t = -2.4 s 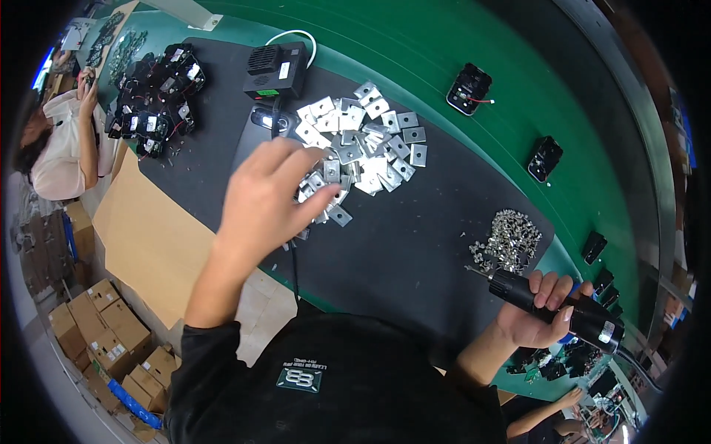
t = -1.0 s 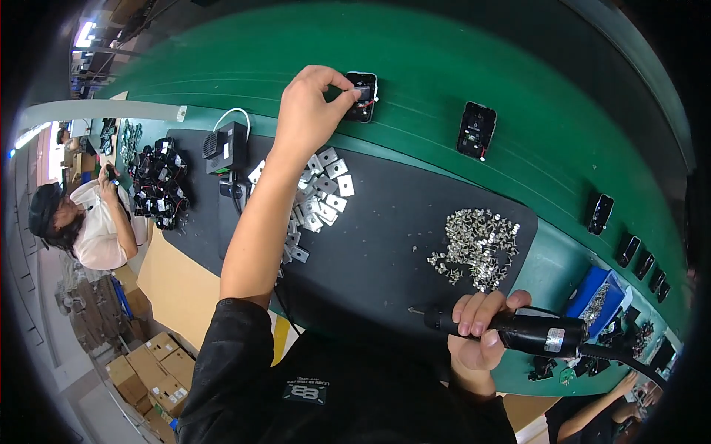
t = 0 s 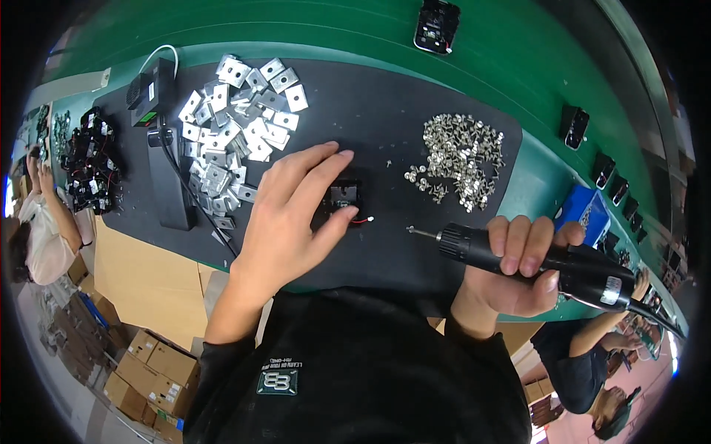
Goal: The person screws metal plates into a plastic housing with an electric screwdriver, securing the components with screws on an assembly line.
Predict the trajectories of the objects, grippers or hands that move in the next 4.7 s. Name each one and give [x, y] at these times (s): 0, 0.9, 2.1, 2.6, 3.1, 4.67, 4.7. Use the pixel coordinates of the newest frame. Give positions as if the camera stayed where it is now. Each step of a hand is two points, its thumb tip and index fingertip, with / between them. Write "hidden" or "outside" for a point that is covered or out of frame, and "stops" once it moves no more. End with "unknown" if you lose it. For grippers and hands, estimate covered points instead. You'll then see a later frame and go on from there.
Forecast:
black electric screwdriver: [535, 262] [522, 308] [501, 292] [505, 294] [484, 259] [441, 237] [441, 240]
left hand: [346, 206]/[345, 161] [386, 262]/[381, 248] [364, 253]/[361, 230] [373, 252]/[364, 238] [395, 234]/[383, 222] [390, 225]/[387, 202] [390, 225]/[388, 202]
right hand: [553, 282]/[577, 223] [551, 369]/[603, 298] [540, 361]/[601, 271] [540, 346]/[591, 267] [553, 318]/[609, 245] [576, 312]/[620, 259] [568, 319]/[618, 258]

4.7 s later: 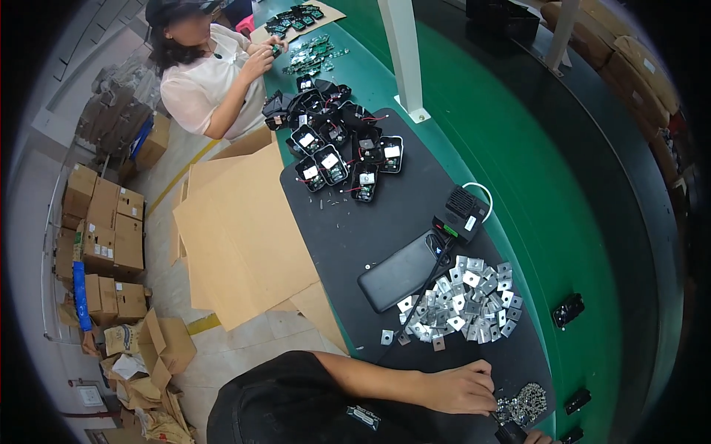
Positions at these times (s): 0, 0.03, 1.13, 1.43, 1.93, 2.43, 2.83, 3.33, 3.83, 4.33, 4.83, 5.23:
black electric screwdriver: [513, 435] [513, 436] outside outside outside outside outside [529, 443] [526, 439] [522, 441] [515, 441] outside
left hand: [485, 417]/[494, 407] [485, 417]/[494, 407] [476, 416]/[495, 411] [476, 417]/[492, 415] [476, 415]/[490, 411] [473, 424]/[492, 415] [452, 409]/[498, 381] [458, 406]/[496, 380] stops
right hand: outside outside outside outside outside outside outside outside/[552, 443] outside/[549, 438] outside outside outside

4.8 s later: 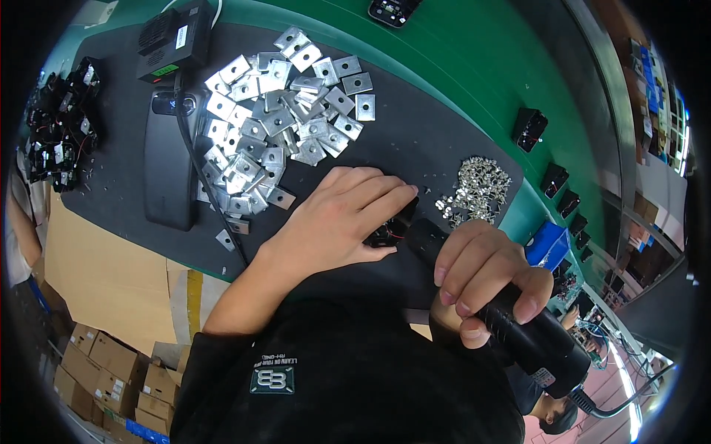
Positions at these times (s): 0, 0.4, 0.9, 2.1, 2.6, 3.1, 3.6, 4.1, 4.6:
black electric screwdriver: [500, 303] [497, 306] [536, 322] [538, 237] [543, 255] [501, 285] [512, 290] [518, 292] [517, 298]
black plastic housing: [391, 221] [390, 219] [400, 222] [31, 159] hidden hidden hidden hidden hidden
black plastic housing: [394, 9] [394, 9] [394, 9] [394, 9] [394, 9] [394, 9] [394, 9] outside [368, 0]
square metal plate: hidden hidden hidden hidden hidden [279, 123] outside outside outside
left hand: [393, 246]/[410, 190] [393, 244]/[412, 191] [392, 244]/[415, 189] [45, 142]/[29, 151] [126, 155]/[113, 139] [275, 137]/[270, 116] [314, 8]/outside outside outside
right hand: [461, 336]/[518, 316] [449, 334]/[486, 321] [512, 365]/[576, 352] [543, 235]/[567, 196] [547, 256]/[572, 218] [492, 297]/[516, 252] [498, 305]/[515, 262] [496, 307]/[514, 266] [493, 311]/[515, 278]

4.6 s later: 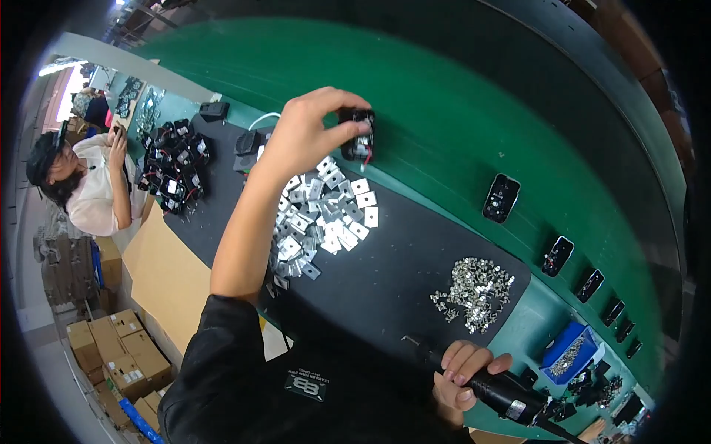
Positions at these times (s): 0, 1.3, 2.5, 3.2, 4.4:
black electric screwdriver: [489, 385] [453, 406] [455, 405] [427, 366] [428, 355]
black plastic housing: [357, 135] [386, 291] [386, 291] [385, 296] [378, 298]
square metal plate: [360, 129] [384, 286] [384, 286] [390, 290] hidden
left hand: [361, 129]/[363, 106] [383, 330]/[390, 321] [379, 343]/[388, 329] [374, 317]/[395, 269] [384, 321]/[403, 281]
right hand: [458, 393]/[492, 366] outside/[503, 441] outside/[505, 441] [410, 400]/[468, 376] [398, 370]/[445, 359]

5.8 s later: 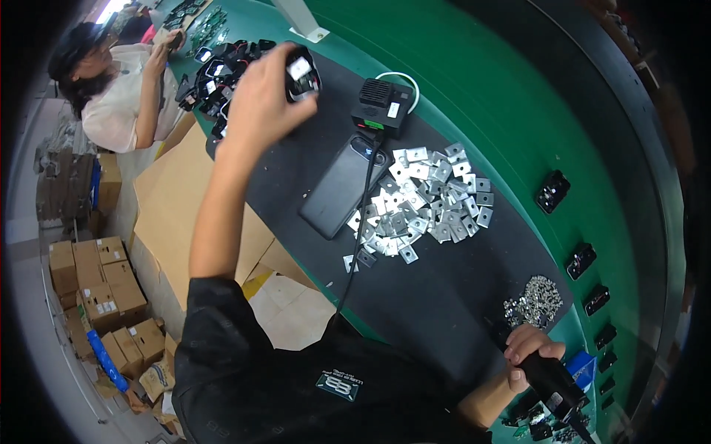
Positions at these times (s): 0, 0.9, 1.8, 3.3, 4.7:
black electric screwdriver: [541, 372] [560, 365] [562, 365] [549, 380] [554, 391]
black plastic housing: [300, 73] [319, 48] stops
black plastic housing: [552, 191] [552, 191] [552, 191] [507, 262] [487, 290]
square metal plate: hidden [358, 221] [429, 267] [509, 258] [482, 286]
small silver screw: hidden hidden [524, 303] [507, 326] [494, 335]
left hand: [309, 93]/[294, 48] [359, 217]/[359, 202] [424, 270]/[423, 261] [501, 259]/[519, 243] [468, 346]/[486, 321]
right hand: [507, 378]/[542, 351] [550, 364]/[586, 356] [555, 368]/[587, 354] [533, 388]/[558, 374] [554, 419]/[593, 395]

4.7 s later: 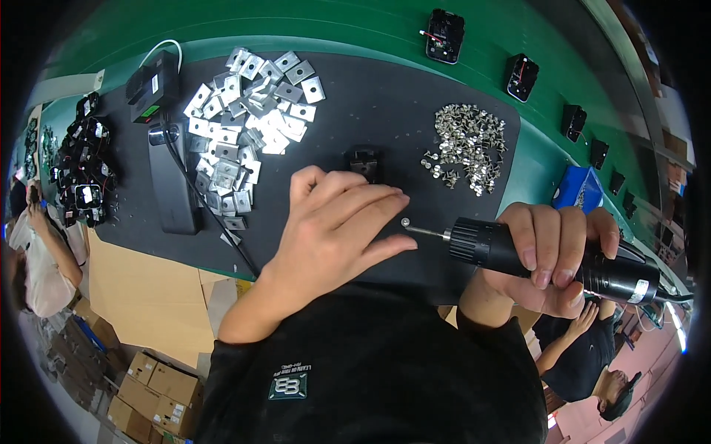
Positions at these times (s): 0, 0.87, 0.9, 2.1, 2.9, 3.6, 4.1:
black electric screwdriver: [552, 260] [549, 267] [549, 265] [522, 218] [514, 207] [504, 207] [548, 242]
black plastic housing: [364, 169] [364, 169] [364, 169] [368, 182] [368, 182] [371, 177] [239, 139]
small silver screw: [405, 223] [395, 241] [395, 239] [372, 166] hidden hidden hidden
left hand: [402, 245]/[397, 206] [389, 244]/[397, 228] [389, 244]/[396, 229] [369, 203]/[381, 141] [378, 206]/[379, 141] [372, 206]/[388, 139] [261, 172]/[229, 93]
right hand: [572, 306]/[621, 243] [564, 322]/[612, 252] [562, 323]/[612, 253] [502, 240]/[559, 188] [495, 232]/[549, 178] [465, 242]/[524, 200] [536, 275]/[588, 222]

